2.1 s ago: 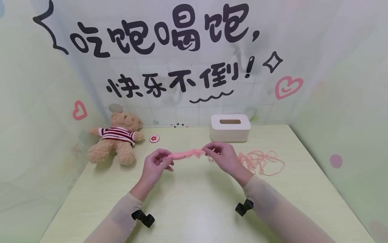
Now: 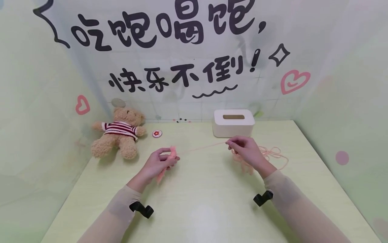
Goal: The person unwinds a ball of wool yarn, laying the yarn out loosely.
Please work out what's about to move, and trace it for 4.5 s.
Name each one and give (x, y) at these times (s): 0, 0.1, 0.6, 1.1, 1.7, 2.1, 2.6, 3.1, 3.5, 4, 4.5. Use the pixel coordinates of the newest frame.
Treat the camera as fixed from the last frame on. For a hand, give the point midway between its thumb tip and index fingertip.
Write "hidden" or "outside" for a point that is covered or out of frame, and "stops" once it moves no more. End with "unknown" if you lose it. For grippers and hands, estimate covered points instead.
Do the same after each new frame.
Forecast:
pink wool yarn bundle: (169, 162) (169, 161) (173, 156) (166, 151) (152, 147) (161, 146) (182, 150) (178, 152) (164, 151) (152, 146) (180, 150)
left hand: (175, 156) (175, 157) (173, 157) (164, 151) (149, 146) (157, 146) (179, 152) (173, 153) (161, 152) (149, 148) (173, 151)
right hand: (228, 144) (229, 144) (231, 144) (244, 142) (272, 138) (262, 134) (203, 156) (226, 144) (253, 136) (265, 136) (225, 143)

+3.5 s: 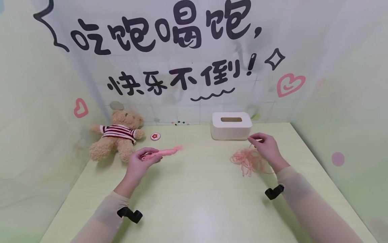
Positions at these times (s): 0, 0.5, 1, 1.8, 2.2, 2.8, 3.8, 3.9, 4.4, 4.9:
pink wool yarn bundle: (162, 153) (151, 148) (178, 152) (194, 158) (183, 154) (164, 152) (170, 153) (177, 154) (182, 153) (175, 155)
left hand: (160, 154) (147, 150) (172, 153) (185, 157) (177, 155) (158, 152) (164, 153) (170, 153) (176, 153) (170, 155)
right hand: (250, 138) (262, 137) (223, 145) (196, 159) (210, 153) (235, 151) (223, 150) (211, 152) (196, 160) (212, 158)

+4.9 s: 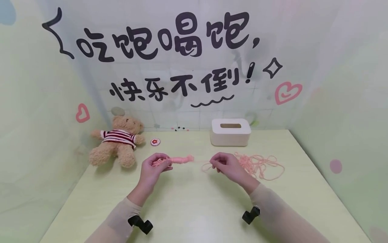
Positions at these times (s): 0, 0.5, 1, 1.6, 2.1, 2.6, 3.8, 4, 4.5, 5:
pink wool yarn bundle: (175, 160) (165, 160) (150, 155) (183, 160) (181, 161) (158, 151) (183, 161) (183, 162) (170, 157) (156, 150)
left hand: (170, 160) (158, 160) (145, 156) (176, 159) (175, 159) (152, 151) (177, 160) (176, 160) (164, 157) (150, 152)
right hand: (212, 163) (232, 158) (246, 162) (210, 163) (210, 163) (229, 153) (201, 163) (202, 163) (220, 162) (241, 174)

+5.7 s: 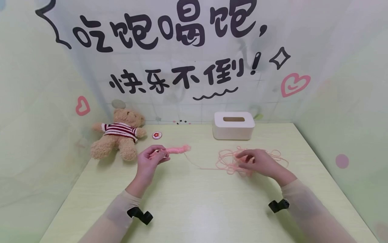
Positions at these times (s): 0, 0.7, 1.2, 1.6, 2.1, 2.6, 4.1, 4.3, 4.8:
pink wool yarn bundle: (172, 151) (188, 158) (176, 154) (161, 150) (160, 148) (180, 155) (176, 165) (176, 166) (159, 155)
left hand: (165, 151) (181, 157) (169, 155) (155, 150) (154, 149) (173, 155) (171, 163) (171, 163) (152, 155)
right hand: (238, 164) (200, 163) (218, 152) (236, 147) (241, 146) (209, 154) (226, 158) (229, 156) (247, 151)

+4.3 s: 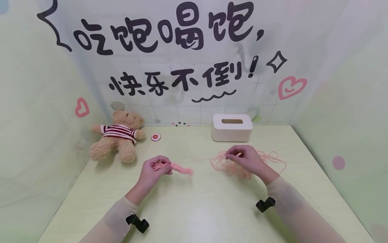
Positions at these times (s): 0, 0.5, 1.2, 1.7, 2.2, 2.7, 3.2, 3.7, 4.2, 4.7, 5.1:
pink wool yarn bundle: (175, 167) (158, 156) (168, 154) (183, 162) (182, 162) (170, 159) (159, 152) (174, 157) (182, 160) (172, 160) (164, 159)
left hand: (170, 165) (152, 156) (162, 156) (176, 162) (174, 162) (164, 159) (155, 156) (169, 160) (177, 162) (167, 162) (158, 162)
right hand: (228, 157) (245, 152) (235, 166) (193, 165) (201, 161) (220, 153) (236, 144) (219, 151) (202, 161) (223, 148) (242, 145)

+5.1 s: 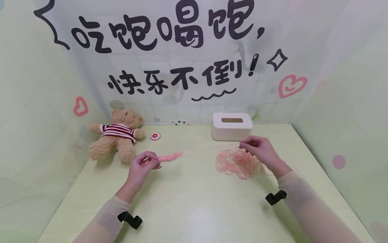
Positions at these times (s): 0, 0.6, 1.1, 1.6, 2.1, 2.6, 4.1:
pink wool yarn bundle: (164, 159) (151, 150) (157, 150) (167, 152) (175, 155) (174, 157) (148, 146)
left hand: (158, 161) (145, 154) (152, 153) (161, 154) (168, 158) (167, 159) (141, 148)
right hand: (242, 144) (273, 139) (278, 151) (240, 149) (193, 158) (200, 159) (264, 165)

